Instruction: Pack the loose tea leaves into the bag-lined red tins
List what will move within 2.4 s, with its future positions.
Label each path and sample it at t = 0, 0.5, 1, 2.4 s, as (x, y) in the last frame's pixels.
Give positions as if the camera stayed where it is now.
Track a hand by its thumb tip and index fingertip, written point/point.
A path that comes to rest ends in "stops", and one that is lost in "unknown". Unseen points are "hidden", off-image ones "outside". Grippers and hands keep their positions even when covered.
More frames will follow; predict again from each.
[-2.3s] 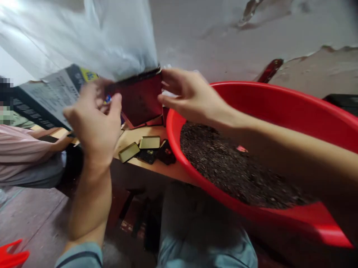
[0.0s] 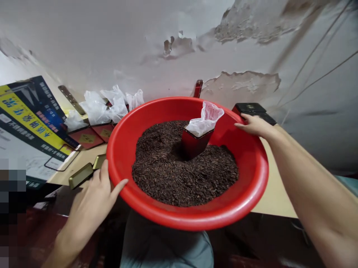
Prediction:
large red basin of tea leaves: (186, 160) (190, 165) (194, 172) (208, 171)
left hand: (126, 175)/(112, 159) (118, 167)/(115, 161) (117, 147)/(112, 137) (127, 178)/(118, 155)
right hand: (233, 122)/(237, 116) (243, 136)/(243, 129) (259, 171)/(269, 169) (260, 156)/(262, 149)

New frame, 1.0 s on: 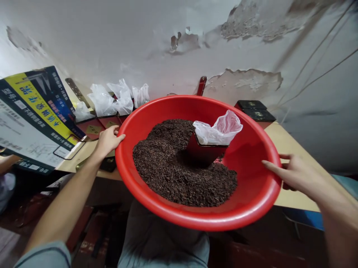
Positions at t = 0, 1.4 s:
large red basin of tea leaves: (196, 160) (209, 159)
left hand: (124, 136)/(119, 127) (135, 163)/(125, 142)
right hand: (257, 160)/(266, 158) (259, 145)/(261, 141)

